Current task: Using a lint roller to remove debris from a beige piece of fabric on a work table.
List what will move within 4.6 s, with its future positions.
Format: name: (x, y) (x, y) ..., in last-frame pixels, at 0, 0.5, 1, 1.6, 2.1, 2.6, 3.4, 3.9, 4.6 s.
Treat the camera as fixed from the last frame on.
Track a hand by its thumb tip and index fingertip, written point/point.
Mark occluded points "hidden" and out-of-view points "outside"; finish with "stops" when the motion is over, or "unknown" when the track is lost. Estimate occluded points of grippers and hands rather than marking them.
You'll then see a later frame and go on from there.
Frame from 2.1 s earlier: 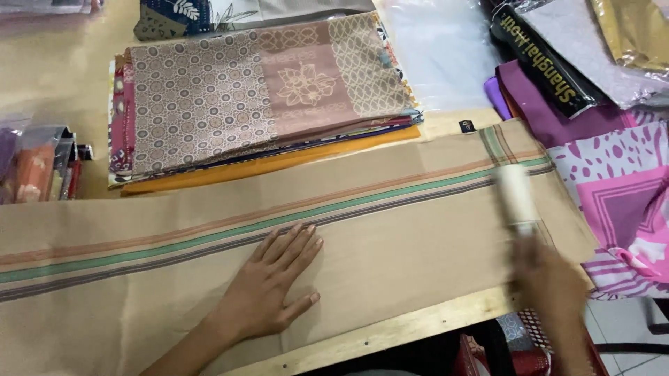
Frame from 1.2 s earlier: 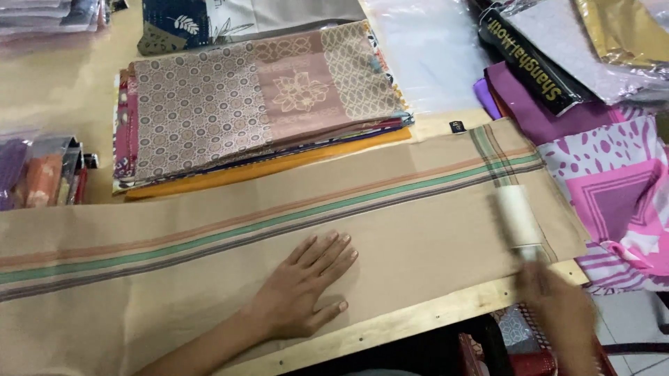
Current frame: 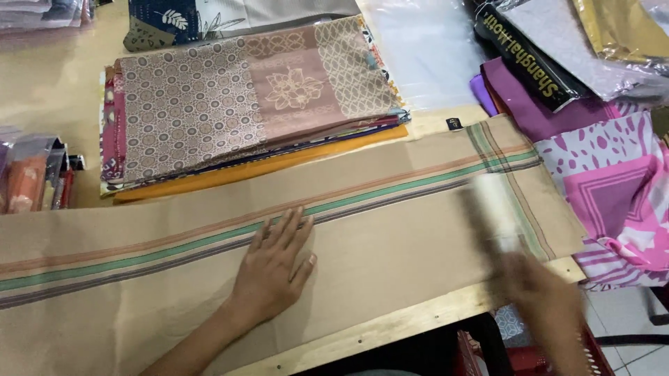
white lint roller: (498, 210) (426, 184) (369, 201) (519, 141) (225, 225) (243, 186) (322, 191) (481, 147) (370, 227)
left hand: (313, 257)/(310, 216) (266, 228)/(260, 191) (256, 213)/(253, 188) (257, 218)/(245, 184) (181, 194)/(163, 169) (202, 199)/(192, 173) (251, 221)/(240, 184) (260, 234)/(254, 193) (297, 268)/(297, 223)
right hand: (499, 273)/(510, 267) (443, 229)/(446, 226) (407, 269)/(406, 252) (517, 174)/(522, 179) (257, 278)/(257, 255) (272, 239)/(274, 213) (354, 248)/(361, 243) (482, 181)/(494, 198) (403, 271)/(405, 267)

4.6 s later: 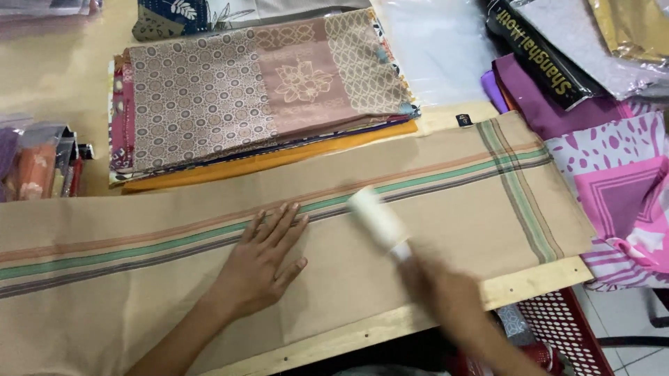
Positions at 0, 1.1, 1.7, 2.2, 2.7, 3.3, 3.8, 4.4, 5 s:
white lint roller: (378, 221) (553, 207) (340, 303) (580, 221) (433, 257) (386, 249) (555, 175) (476, 229) (409, 282)
left hand: (306, 262)/(307, 217) (324, 292)/(332, 240) (313, 304)/(334, 238) (337, 335)/(347, 256) (336, 308)/(344, 248) (298, 247)/(296, 205) stops
right hand: (412, 266)/(414, 262) (548, 253)/(561, 237) (366, 329)/(372, 303) (580, 269)/(586, 253) (456, 319)/(462, 309) (425, 310)/(425, 281) (555, 216)/(562, 207) (498, 281)/(504, 265) (456, 317)/(455, 294)

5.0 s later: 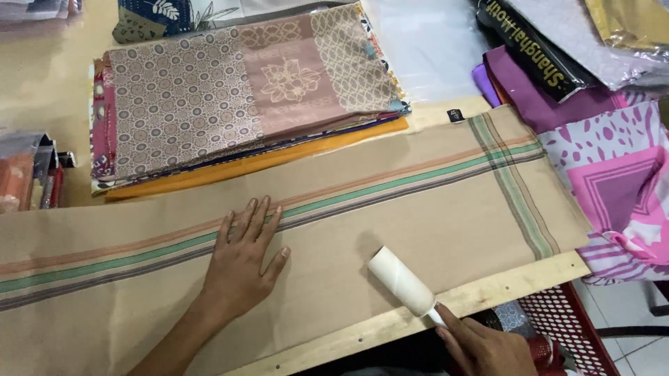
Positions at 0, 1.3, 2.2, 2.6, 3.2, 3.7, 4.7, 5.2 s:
white lint roller: (403, 283) (522, 139) (191, 206) (343, 157) (523, 124) (318, 241) (341, 269) (543, 185)
left hand: (288, 250)/(281, 206) (249, 219)/(236, 190) (154, 186)/(159, 175) (240, 216)/(224, 191) (238, 219)/(225, 188) (265, 243)/(268, 201) (278, 255)/(278, 208) (277, 256)/(275, 212)
right hand: (451, 318)/(450, 294) (519, 178)/(526, 182) (218, 265)/(213, 230) (353, 208)/(356, 189) (524, 161)/(529, 161) (376, 287)/(357, 254) (376, 324)/(381, 291) (531, 236)/(546, 227)

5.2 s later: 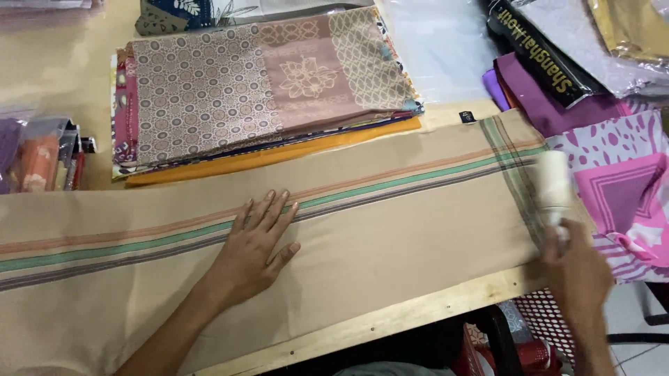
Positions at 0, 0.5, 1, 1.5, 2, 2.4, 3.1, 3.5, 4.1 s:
white lint roller: (554, 185) (337, 263) (567, 184) (358, 292) (564, 209) (416, 262) (395, 260) (529, 177) (333, 261)
left hand: (298, 245)/(296, 202) (321, 289)/(322, 220) (319, 266)/(321, 218) (332, 280)/(339, 231) (338, 290)/(350, 240) (394, 270)/(398, 224) (355, 233)/(357, 197) (318, 215)/(314, 176) (281, 200)/(278, 166)
right hand: (542, 234)/(555, 226) (369, 322)/(365, 291) (561, 225)/(571, 224) (389, 312)/(391, 279) (563, 258)/(573, 250) (447, 316)/(443, 289) (440, 314)/(440, 294) (538, 216)/(536, 240) (394, 294)/(389, 279)

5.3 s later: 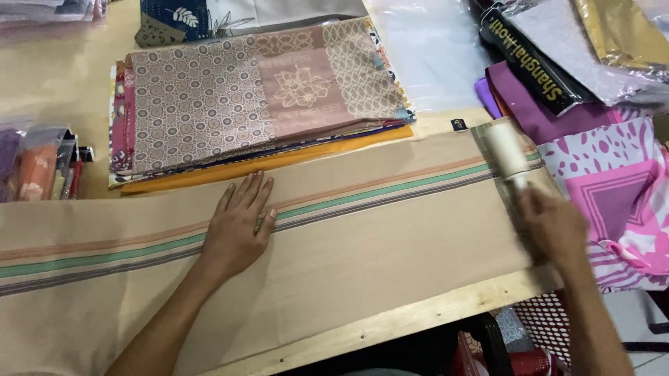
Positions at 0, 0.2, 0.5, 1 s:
white lint roller: (508, 154) (518, 156) (354, 296) (552, 196)
left hand: (274, 213)/(271, 177) (277, 215)/(274, 180) (325, 261)/(329, 220) (337, 284)/(344, 239)
right hand: (516, 194)/(519, 198) (526, 202)/(528, 193) (406, 334)/(401, 312) (554, 244)/(561, 232)

